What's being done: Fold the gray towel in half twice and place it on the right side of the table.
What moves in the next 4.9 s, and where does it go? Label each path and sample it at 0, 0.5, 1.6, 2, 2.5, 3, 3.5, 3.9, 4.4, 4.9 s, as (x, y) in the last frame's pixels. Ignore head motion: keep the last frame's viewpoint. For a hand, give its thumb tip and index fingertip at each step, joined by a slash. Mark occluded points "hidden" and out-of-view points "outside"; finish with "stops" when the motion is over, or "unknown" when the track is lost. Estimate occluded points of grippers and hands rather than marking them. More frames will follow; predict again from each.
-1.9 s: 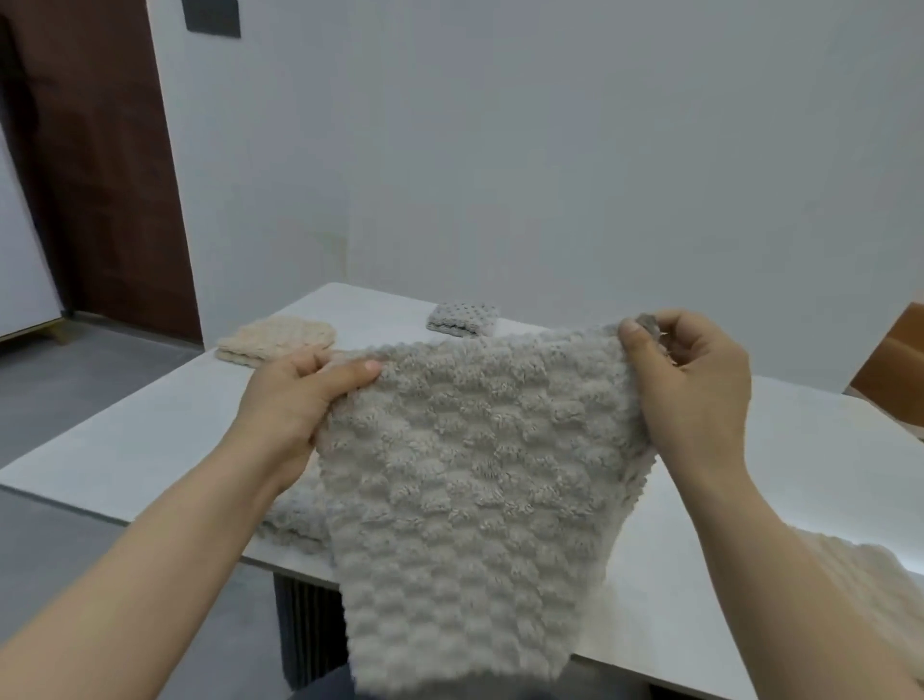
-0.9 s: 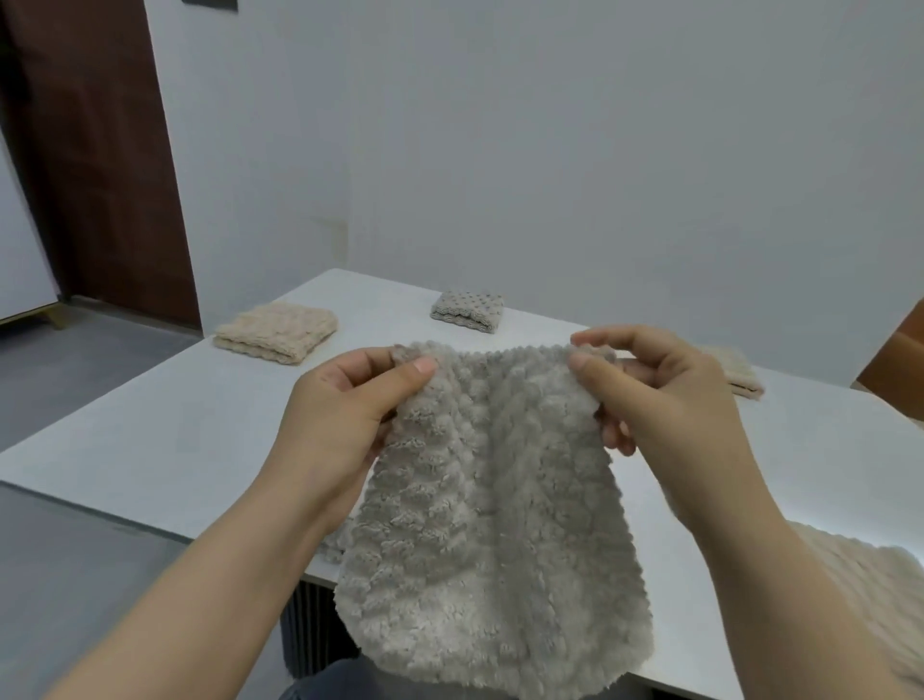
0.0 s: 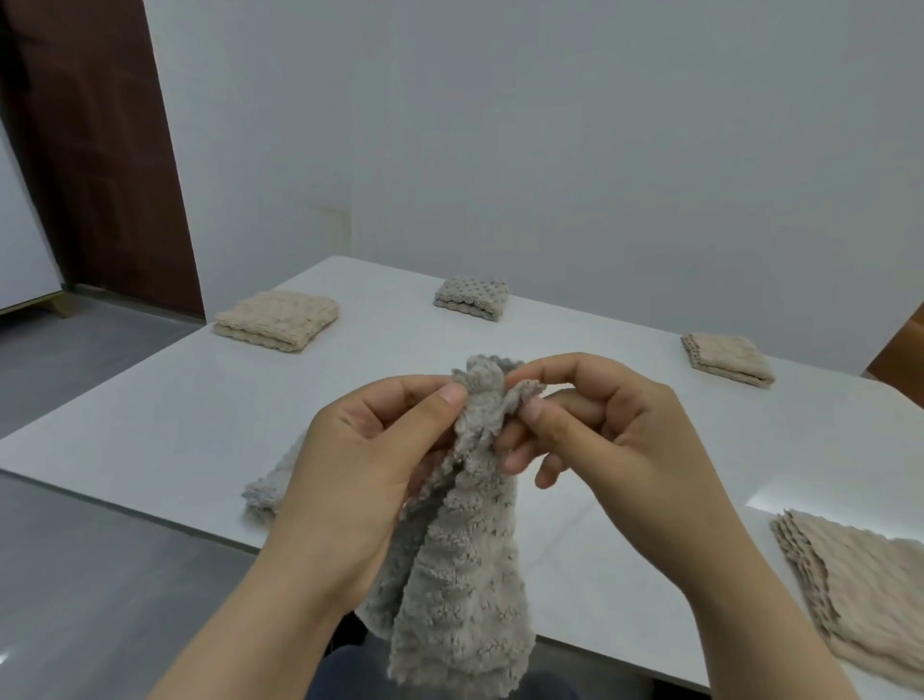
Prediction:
gray textured towel: (459, 534) (462, 545) (455, 571) (449, 568) (399, 525) (445, 538) (471, 555) (496, 602) (521, 601) (561, 596)
left hand: (465, 394)/(487, 392) (469, 404)/(481, 391) (487, 417)/(503, 424) (456, 409)/(467, 415) (373, 373)/(395, 381) (365, 384)/(383, 398) (453, 430)/(470, 443) (499, 450)/(517, 467) (515, 510)/(519, 496) (555, 548)/(534, 549)
right hand: (524, 407)/(505, 395) (522, 419)/(517, 428) (489, 424)/(495, 446) (488, 433)/(499, 453) (520, 449)/(530, 471) (555, 448)/(568, 428) (529, 484)/(530, 428) (515, 478)/(523, 478) (537, 470)/(544, 466) (594, 444)/(591, 449)

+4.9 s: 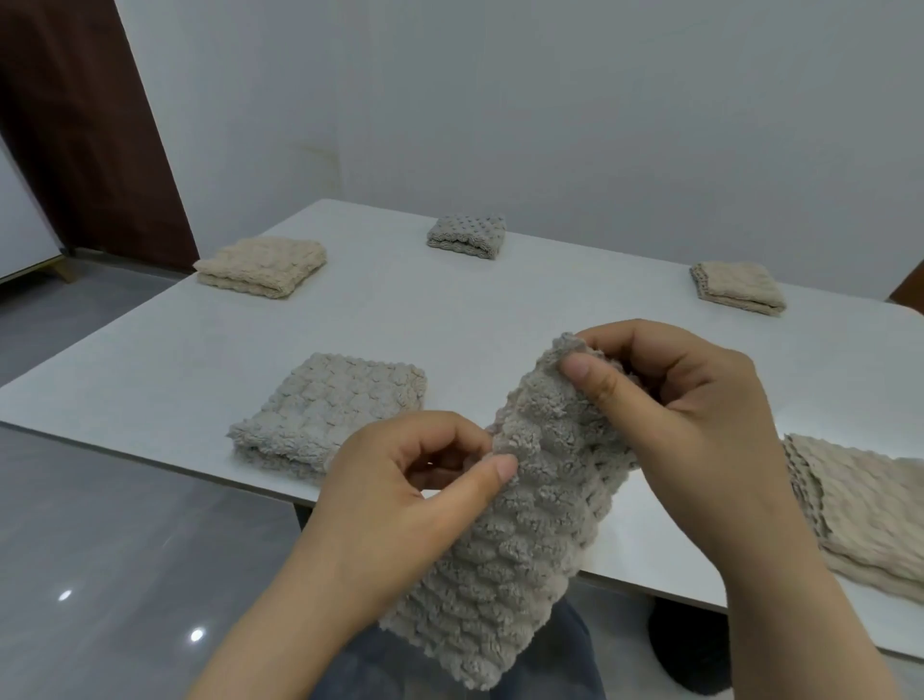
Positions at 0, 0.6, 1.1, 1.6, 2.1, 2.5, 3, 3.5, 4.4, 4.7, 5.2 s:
gray textured towel: (527, 512) (543, 486) (552, 480) (533, 485) (515, 485) (496, 475) (499, 485) (510, 496) (501, 513) (491, 531) (493, 530)
left hand: (520, 466)/(505, 471) (477, 500)/(463, 520) (435, 532)/(411, 555) (386, 496)/(349, 541) (364, 503)/(342, 514) (322, 449)/(304, 470) (330, 445)/(325, 458) (364, 427)/(360, 448) (489, 437)/(493, 415) (509, 450)/(489, 426) (489, 461)/(496, 430)
right hand: (564, 360)/(561, 366) (632, 340)/(632, 343) (683, 328)/(682, 328) (702, 344)/(700, 348) (680, 346)/(676, 351) (679, 350)/(674, 359) (658, 376)/(656, 389) (659, 380)/(665, 393) (525, 436)/(539, 432) (547, 418)/(527, 408) (517, 447)/(520, 441)

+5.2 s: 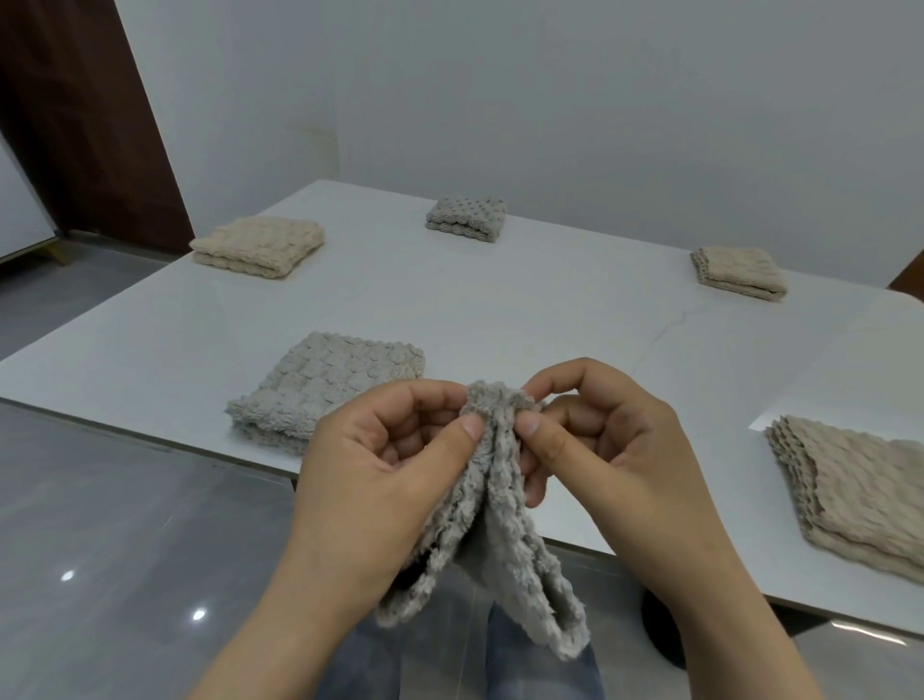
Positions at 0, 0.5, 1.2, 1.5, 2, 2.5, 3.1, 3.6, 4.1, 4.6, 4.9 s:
gray textured towel: (491, 498) (481, 494) (494, 501) (488, 502) (446, 474) (469, 477) (470, 467) (477, 466) (532, 452) (745, 417) (824, 393)
left hand: (488, 429)/(495, 399) (471, 396)/(470, 377) (512, 431)/(491, 394) (501, 426)/(481, 409) (427, 382)/(419, 377) (403, 384)/(406, 376) (434, 402)/(434, 383) (453, 428)/(456, 384) (511, 415)/(522, 363) (748, 381)/(741, 336) (838, 363)/(827, 327)
right hand: (516, 419)/(519, 412) (520, 415)/(533, 419) (503, 415)/(523, 421) (503, 423)/(511, 421) (521, 444)/(532, 433) (517, 416)/(526, 421) (516, 400)/(525, 381) (506, 473)/(538, 394) (572, 458)/(578, 415) (795, 406)/(790, 374) (865, 381)/(864, 359)

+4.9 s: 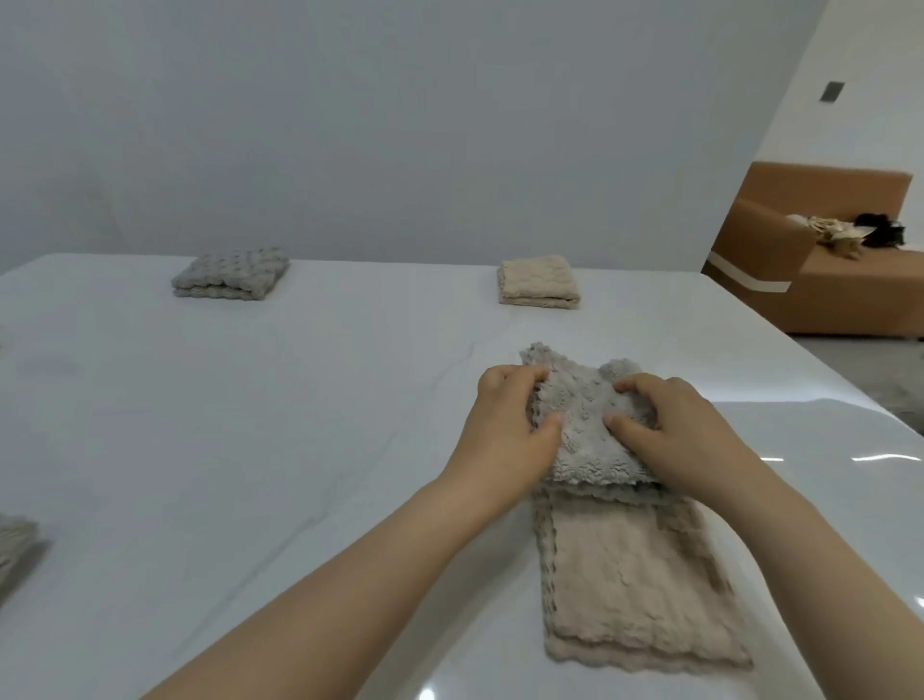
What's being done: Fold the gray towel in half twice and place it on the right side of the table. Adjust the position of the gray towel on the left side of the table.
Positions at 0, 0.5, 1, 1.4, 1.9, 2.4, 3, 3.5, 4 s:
gray textured towel: (589, 421) (686, 383) (690, 376) (687, 375) (700, 379) stops
left hand: (558, 406)/(551, 360) (669, 380)/(663, 351) (674, 376)/(674, 360) (664, 368)/(649, 345) (523, 427)/(520, 386) (145, 563)/(172, 489) outside/(10, 389) outside outside
right hand: (606, 410)/(610, 380) (708, 372)/(709, 345) (720, 365)/(716, 341) (719, 360)/(718, 349) (595, 412)/(587, 373) (248, 548)/(255, 475) (63, 423)/(81, 383) outside/(5, 327) outside

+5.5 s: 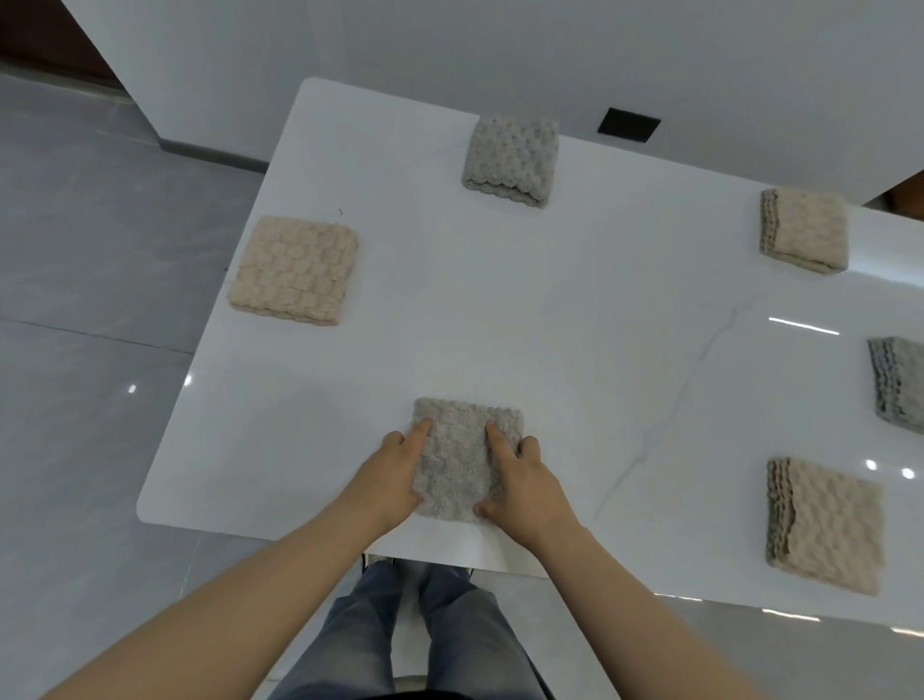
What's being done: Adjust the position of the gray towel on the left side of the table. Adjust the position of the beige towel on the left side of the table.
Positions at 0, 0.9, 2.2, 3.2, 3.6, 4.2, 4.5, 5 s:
gray textured towel: (462, 459) (487, 455) (492, 458) (489, 449) stops
left hand: (425, 486)/(428, 408) (457, 493)/(455, 407) (458, 497)/(440, 409) (391, 520)/(376, 483) (90, 552)/(95, 517) outside outside outside
right hand: (475, 499)/(493, 415) (505, 497)/(516, 413) (511, 499)/(523, 416) (461, 507)/(443, 478) (195, 541)/(181, 495) outside outside (16, 267)/(53, 249)

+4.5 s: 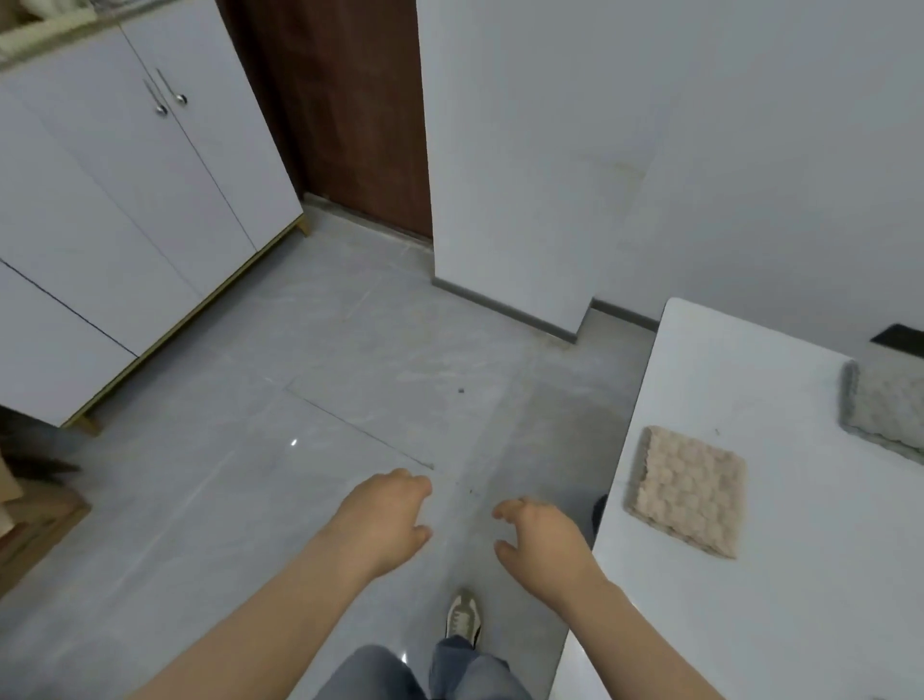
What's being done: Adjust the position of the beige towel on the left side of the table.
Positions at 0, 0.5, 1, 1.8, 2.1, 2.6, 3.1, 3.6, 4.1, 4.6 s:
beige textured towel: (689, 489) (689, 489) (689, 489) (692, 493) (689, 489) (689, 483) (700, 484) (728, 492) (731, 491) (736, 492)
left hand: (434, 519)/(429, 483) (465, 411)/(475, 396) (557, 402)/(570, 391) (698, 445)/(726, 463) (707, 443)/(747, 473) (677, 446)/(750, 474) (691, 451)/(764, 472) (714, 457)/(789, 482) stops
right hand: (496, 534)/(490, 501) (528, 464)/(535, 444) (593, 470)/(597, 465) (702, 525)/(716, 526) (705, 521)/(747, 534) (671, 500)/(744, 536) (674, 496)/(751, 537) (699, 505)/(781, 550) stops

